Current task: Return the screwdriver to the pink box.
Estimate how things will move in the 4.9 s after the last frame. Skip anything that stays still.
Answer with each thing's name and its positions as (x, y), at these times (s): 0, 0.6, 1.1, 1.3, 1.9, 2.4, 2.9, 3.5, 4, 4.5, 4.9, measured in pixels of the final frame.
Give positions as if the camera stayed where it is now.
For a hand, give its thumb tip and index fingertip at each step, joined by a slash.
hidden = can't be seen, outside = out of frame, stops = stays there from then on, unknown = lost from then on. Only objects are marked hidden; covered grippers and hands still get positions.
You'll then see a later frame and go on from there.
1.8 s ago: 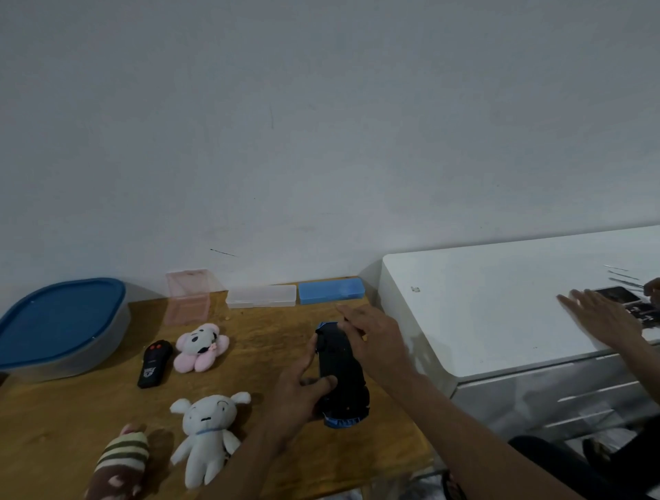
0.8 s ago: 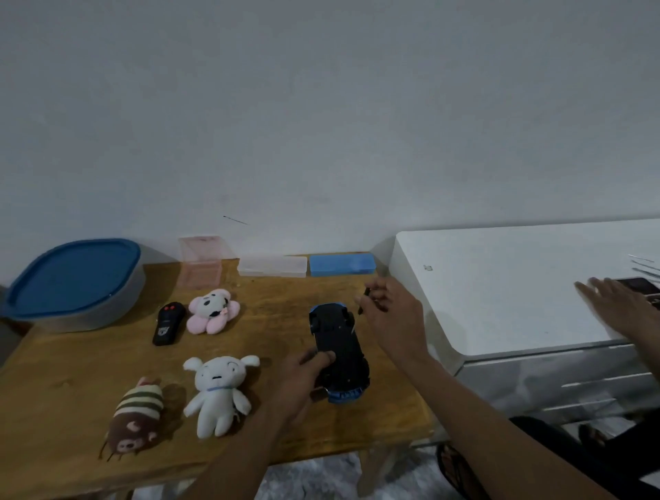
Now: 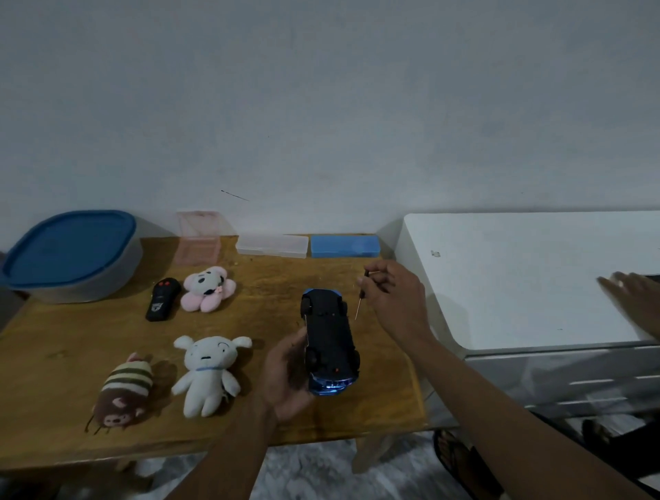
blue toy car: (330, 341) (315, 345) (318, 361) (319, 360) (321, 358) (317, 357) (317, 357) hidden hidden hidden hidden
small black screwdriver: (362, 294) (356, 300) (367, 312) (372, 313) (384, 316) (340, 274) (220, 225) (189, 214) (192, 233) (193, 248) (194, 240)
left hand: (314, 329)/(340, 329) (337, 340)/(315, 345) (342, 357)/(294, 357) (343, 353)/(293, 357) (345, 344)/(290, 348) (271, 309)/(257, 285) (184, 265)/(172, 241) (172, 240)/(172, 229) (178, 262)/(174, 242) (177, 258)/(181, 254) (182, 259)/(182, 250)
right hand: (360, 277)/(364, 270) (353, 284)/(357, 275) (362, 296)/(367, 287) (366, 299)/(371, 287) (378, 302)/(382, 292) (334, 269)/(336, 260) (216, 222)/(218, 211) (189, 216)/(191, 208) (199, 233)/(199, 230) (203, 247)/(208, 248) (208, 231)/(209, 229)

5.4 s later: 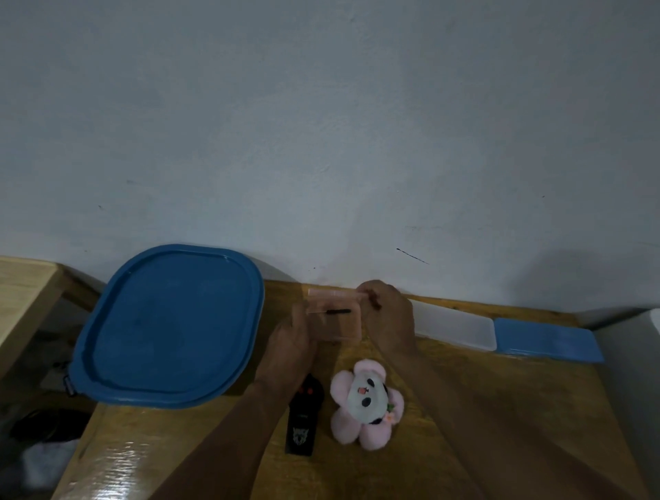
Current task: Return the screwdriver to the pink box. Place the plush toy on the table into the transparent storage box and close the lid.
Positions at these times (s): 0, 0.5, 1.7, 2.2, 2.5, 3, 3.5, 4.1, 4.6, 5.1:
left hand: (313, 328)/(312, 316) (318, 330)/(319, 321) (313, 323)/(323, 317) (318, 333)/(322, 314) (301, 362)/(300, 340) (125, 459)/(102, 408) (99, 404)/(74, 314) (75, 324)/(95, 327) (114, 390)/(93, 313) (80, 368)/(98, 324)
right hand: (363, 297)/(358, 287) (364, 334)/(352, 320) (366, 334)/(352, 331) (366, 329)/(358, 309) (362, 346)/(362, 316) (245, 427)/(266, 400) (205, 337)/(227, 324) (203, 340)/(226, 323) (204, 339)/(239, 319) (190, 337)/(229, 325)

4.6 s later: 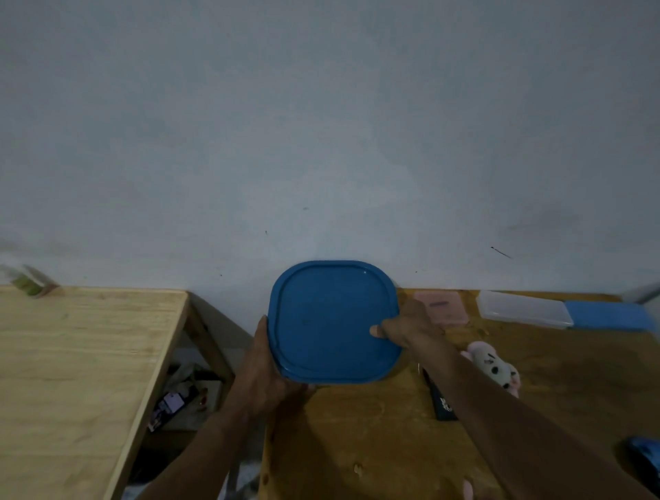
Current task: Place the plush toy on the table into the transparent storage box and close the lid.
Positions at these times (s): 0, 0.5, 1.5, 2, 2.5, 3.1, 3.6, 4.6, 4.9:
blue storage box lid: (334, 322) (334, 318) (357, 388) outside outside (322, 464) stops
black remote control: (440, 400) (440, 400) (440, 400) (440, 400) (440, 400) (440, 400) (440, 400) (440, 360) (432, 315)
pink flower plush toy: (494, 370) (494, 370) (494, 370) (494, 370) (494, 370) (494, 370) (494, 370) (477, 370) (479, 330)
left hand: (319, 373)/(290, 313) (314, 349)/(296, 322) (309, 461)/(275, 382) outside outside outside/(344, 475) (492, 418)/(483, 372) (468, 383)/(460, 350) (447, 342)/(440, 302)
right hand: (368, 330)/(385, 314) (367, 326)/(391, 315) (440, 414)/(446, 373) outside/(439, 499) outside outside/(471, 472) (527, 409)/(521, 371) (481, 381)/(468, 350) (479, 343)/(471, 311)

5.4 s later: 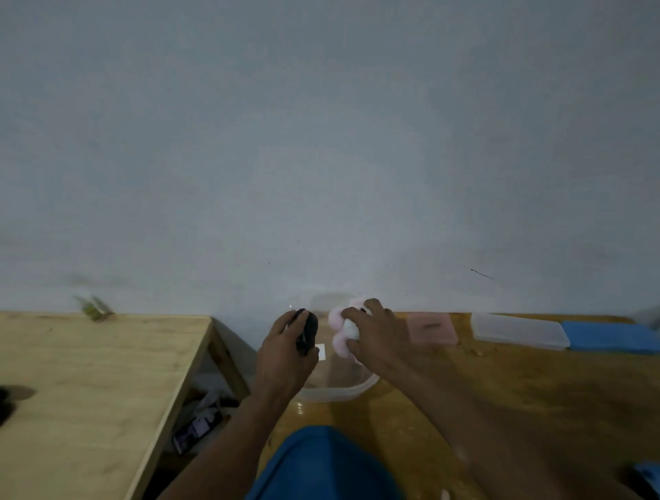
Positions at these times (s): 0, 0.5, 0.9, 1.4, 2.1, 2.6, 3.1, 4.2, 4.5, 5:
brown striped plush toy: outside outside outside outside outside outside outside (313, 339) (314, 352) (316, 356)
white dog plush toy: outside outside outside outside outside outside outside (349, 344) (345, 359) (346, 365)
left hand: (317, 348)/(305, 309) (316, 338)/(311, 307) (316, 333)/(317, 315) (318, 329)/(317, 313) (463, 495)/(450, 449) outside outside (322, 355)/(316, 315) (320, 361)/(316, 323) (313, 362)/(316, 325)
right hand: (347, 343)/(341, 312) (340, 338)/(337, 311) (339, 342)/(335, 318) (344, 330)/(342, 306) (512, 481)/(502, 437) outside/(553, 487) outside/(538, 480) (337, 337)/(338, 308) (329, 349)/(335, 319) (339, 353)/(336, 329)

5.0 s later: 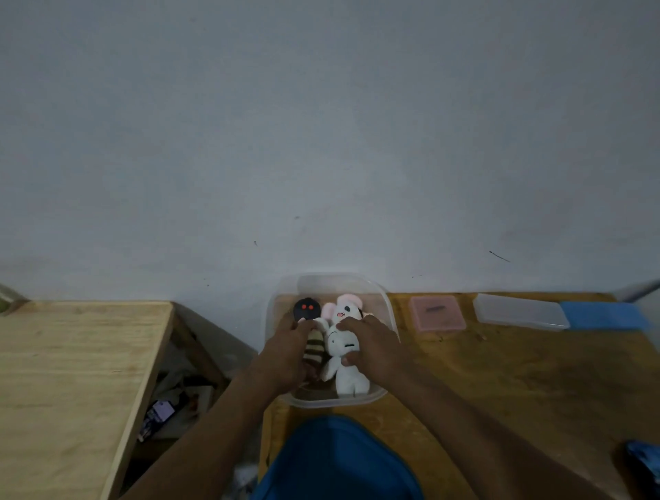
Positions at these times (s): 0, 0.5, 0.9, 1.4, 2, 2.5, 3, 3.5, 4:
blue storage box lid: (337, 470) (337, 470) (337, 470) (337, 470) outside outside (328, 431) (334, 332) (326, 324)
left hand: (316, 365)/(315, 318) (322, 360)/(321, 314) (324, 371)/(315, 324) outside/(318, 489) outside outside outside/(242, 467) (301, 414)/(273, 337) (297, 369)/(266, 312)
right hand: (346, 352)/(339, 321) (344, 351)/(334, 320) (354, 361)/(351, 322) outside/(400, 476) outside outside outside/(419, 465) (413, 369)/(410, 336) (364, 373)/(378, 321)

